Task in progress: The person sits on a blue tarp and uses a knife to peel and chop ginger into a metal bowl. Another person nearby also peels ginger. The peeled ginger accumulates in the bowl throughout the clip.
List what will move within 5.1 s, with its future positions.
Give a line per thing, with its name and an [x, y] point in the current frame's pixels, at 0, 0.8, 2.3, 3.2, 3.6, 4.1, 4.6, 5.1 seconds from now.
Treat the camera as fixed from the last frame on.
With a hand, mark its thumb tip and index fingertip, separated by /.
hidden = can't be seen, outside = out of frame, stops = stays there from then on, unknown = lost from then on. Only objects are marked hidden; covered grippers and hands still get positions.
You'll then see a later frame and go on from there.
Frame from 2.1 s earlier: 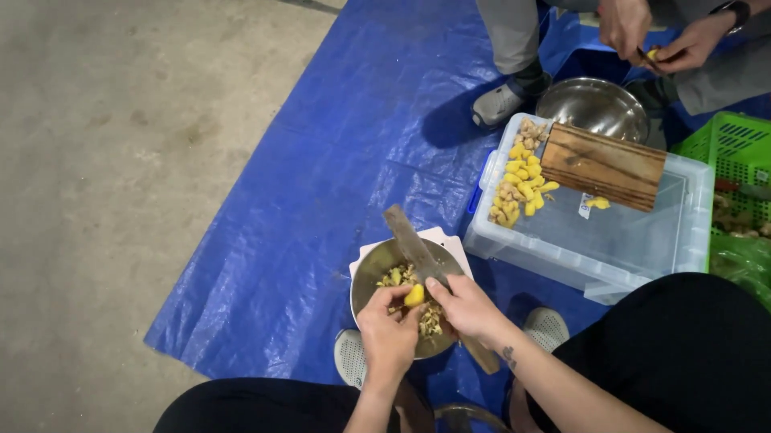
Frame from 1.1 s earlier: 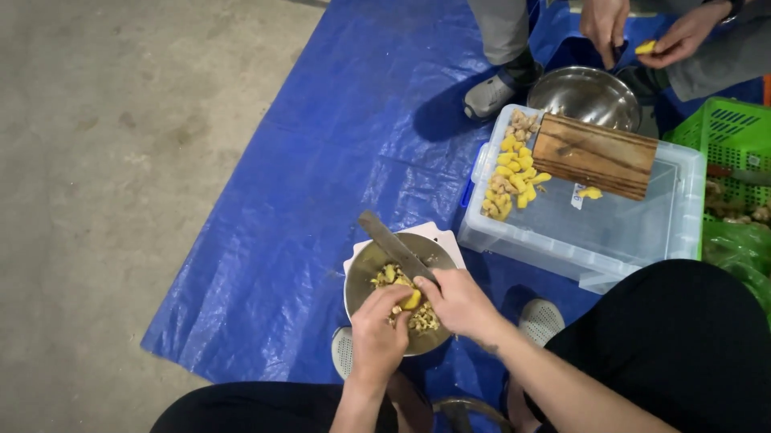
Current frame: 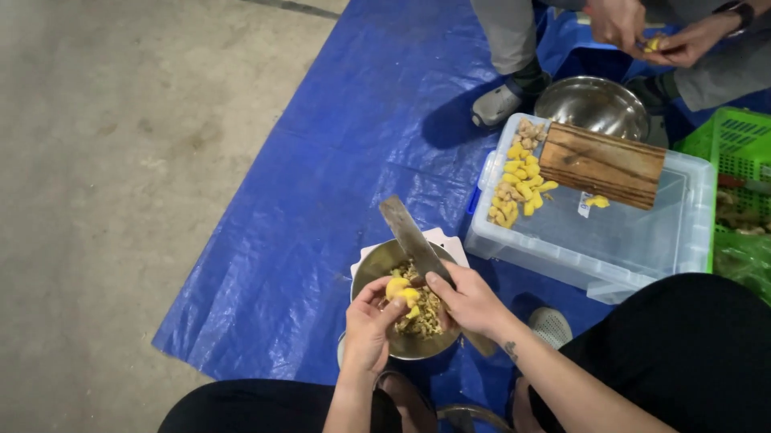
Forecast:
large knife with wooden handle: [434, 272] [428, 295] [430, 279] [430, 283] [423, 288] [425, 291] [424, 289] [434, 281]
knobby peeled yellow ginger piece: [399, 290] [411, 311] [402, 294] [411, 301] [409, 302] [407, 301] [408, 303] [409, 294]
left hand: [404, 299]/[394, 280] [416, 317]/[407, 299] [415, 308]/[394, 281] [417, 310]/[406, 298] [420, 311]/[410, 297] [422, 316]/[414, 303] [418, 319]/[415, 306] [414, 302]/[408, 297]
right hand: [426, 277]/[418, 275] [424, 301]/[411, 285] [421, 280]/[437, 311] [423, 292]/[448, 309] [419, 291]/[442, 311] [419, 291]/[440, 307] [420, 291]/[438, 310] [414, 292]/[414, 289]

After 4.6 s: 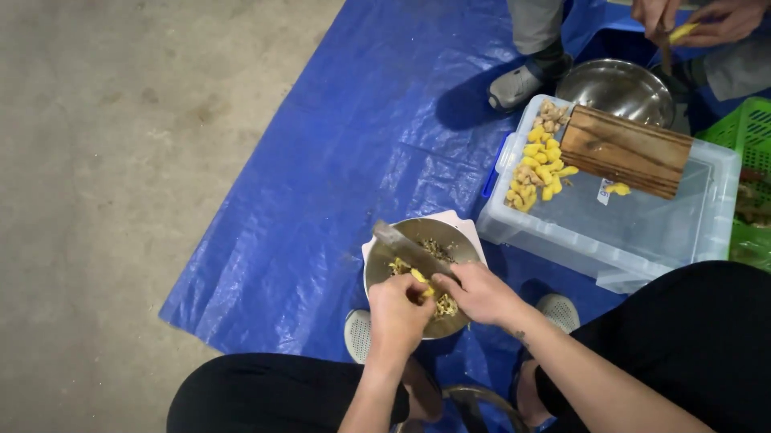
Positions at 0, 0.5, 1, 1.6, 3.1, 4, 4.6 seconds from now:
large knife with wooden handle: [438, 271] [449, 263] [435, 261] [441, 252] [429, 265] [441, 284] [445, 278]
knobby peeled yellow ginger piece: [422, 284] [424, 275] [417, 271] [414, 267] [404, 271] [407, 274] [412, 272]
left hand: [432, 301]/[428, 287] [428, 284]/[423, 278] [420, 271]/[419, 269] [419, 274]/[415, 270] [403, 277]/[400, 263] [408, 278]/[404, 266] [414, 279]/[410, 267]
right hand: [434, 272]/[452, 292] [428, 273]/[427, 270] [433, 268]/[426, 266] [436, 256]/[447, 281] [431, 277]/[419, 252] [429, 284]/[417, 279] [436, 280]/[425, 269]

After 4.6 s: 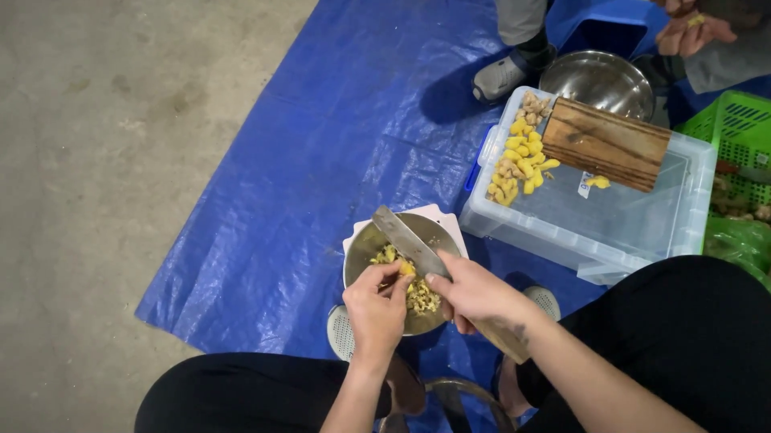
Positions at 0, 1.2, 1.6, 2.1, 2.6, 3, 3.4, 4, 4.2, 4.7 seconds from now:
large knife with wooden handle: [438, 275] [446, 258] [444, 253] [440, 251] [439, 259] [433, 265] [421, 264] [404, 262] [414, 266] [424, 261]
knobby peeled yellow ginger piece: [405, 269] [382, 267] [387, 275] [411, 305] [412, 309] [401, 309] [390, 307] [378, 304] [393, 311] [389, 280]
left hand: [407, 276]/[402, 265] [394, 272]/[380, 255] [410, 283]/[389, 263] [449, 326]/[416, 306] [451, 335]/[414, 313] [440, 334]/[404, 313] [431, 326]/[400, 312] [422, 319]/[387, 309] [434, 327]/[398, 313] [397, 299]/[384, 271]
right hand: [429, 277]/[418, 265] [441, 233]/[439, 275] [434, 243]/[432, 250] [422, 253]/[424, 251] [431, 263]/[437, 262] [419, 255]/[416, 263] [437, 221]/[416, 257] [424, 257]/[411, 263] [411, 261]/[403, 266] [418, 272]/[413, 272]

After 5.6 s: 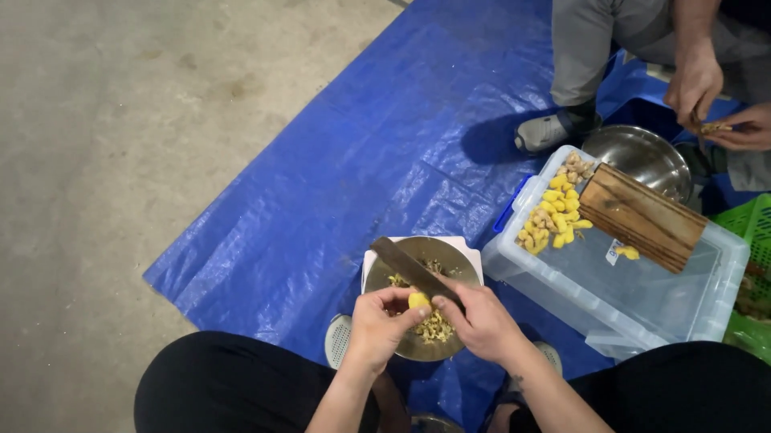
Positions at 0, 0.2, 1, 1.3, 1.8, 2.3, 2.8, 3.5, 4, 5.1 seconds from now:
large knife with wooden handle: [438, 290] [440, 283] [453, 272] [444, 281] [459, 274] [455, 287] [448, 287] [443, 282] [455, 271] [452, 298]
knobby peeled yellow ginger piece: [418, 302] [421, 297] [426, 293] [425, 300] [430, 297] [429, 288] [432, 298] [414, 288] [413, 283] [429, 308]
left hand: [432, 309]/[425, 297] [428, 303]/[425, 294] [427, 299]/[427, 292] [432, 301]/[428, 296] [431, 309]/[429, 290] [429, 302]/[425, 286] [437, 308]/[433, 290] [415, 302]/[412, 283] [415, 298]/[408, 277] [430, 311]/[428, 299]
right hand: [435, 295]/[425, 277] [438, 290]/[444, 303] [449, 282]/[449, 301] [439, 289]/[439, 299] [454, 279]/[452, 308] [461, 294]/[443, 266] [457, 298]/[441, 273] [453, 284]/[449, 304] [450, 282]/[444, 276] [442, 309]/[435, 298]

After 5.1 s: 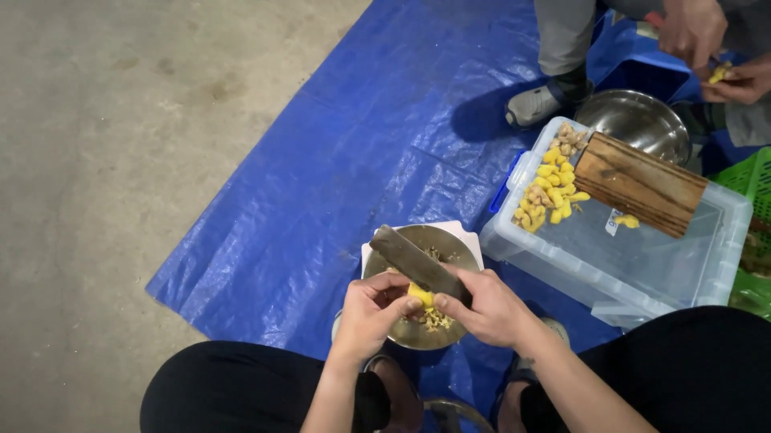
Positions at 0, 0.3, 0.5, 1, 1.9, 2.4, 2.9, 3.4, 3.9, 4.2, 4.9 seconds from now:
large knife with wooden handle: [443, 283] [451, 274] [463, 263] [445, 277] [449, 269] [442, 301] [459, 274] [456, 282] [463, 276] [464, 278] [463, 271]
knobby peeled yellow ginger piece: [420, 295] [428, 291] [420, 272] [413, 284] [423, 283] [415, 304] [425, 284] [430, 291] [435, 290] [438, 292] [399, 265]
left hand: [421, 298]/[420, 285] [425, 292]/[425, 281] [413, 284]/[413, 262] [417, 294]/[406, 272] [430, 295]/[418, 278] [427, 299]/[423, 288] [431, 298]/[419, 274] [437, 300]/[427, 285] [440, 305]/[429, 280] [443, 307]/[432, 284] [387, 270]/[392, 250]
right hand: [433, 295]/[427, 284] [441, 293]/[442, 300] [450, 283]/[439, 267] [438, 280]/[436, 260] [435, 280]/[446, 298] [422, 309]/[449, 316] [430, 299]/[443, 288] [431, 303]/[456, 308] [432, 303]/[446, 288] [435, 302]/[465, 310] [457, 265]/[488, 301]

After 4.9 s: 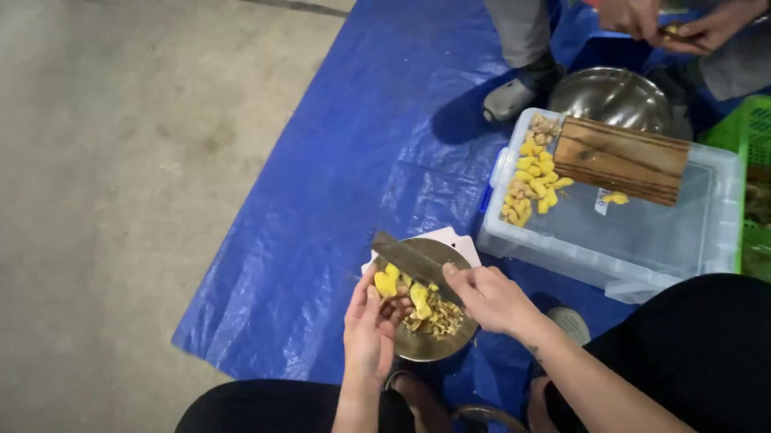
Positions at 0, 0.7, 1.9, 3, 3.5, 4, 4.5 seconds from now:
large knife with wooden handle: [443, 278] [431, 273] [442, 286] [446, 274] [426, 278] [438, 265] [416, 271]
knobby peeled yellow ginger piece: [387, 281] [405, 289] [415, 294] [392, 278] [395, 278] [404, 281] [407, 282]
left hand: [375, 289]/[379, 268] [407, 297]/[407, 283] [423, 302]/[414, 289] [396, 291]/[386, 276] [410, 293]/[389, 288] [410, 296]/[393, 280] [414, 296]/[404, 271]
right hand: [437, 273]/[473, 303] [427, 276]/[431, 283] [423, 284]/[433, 308] [428, 281]/[457, 301] [417, 282]/[412, 287] [430, 268]/[427, 271] [425, 280]/[407, 255]

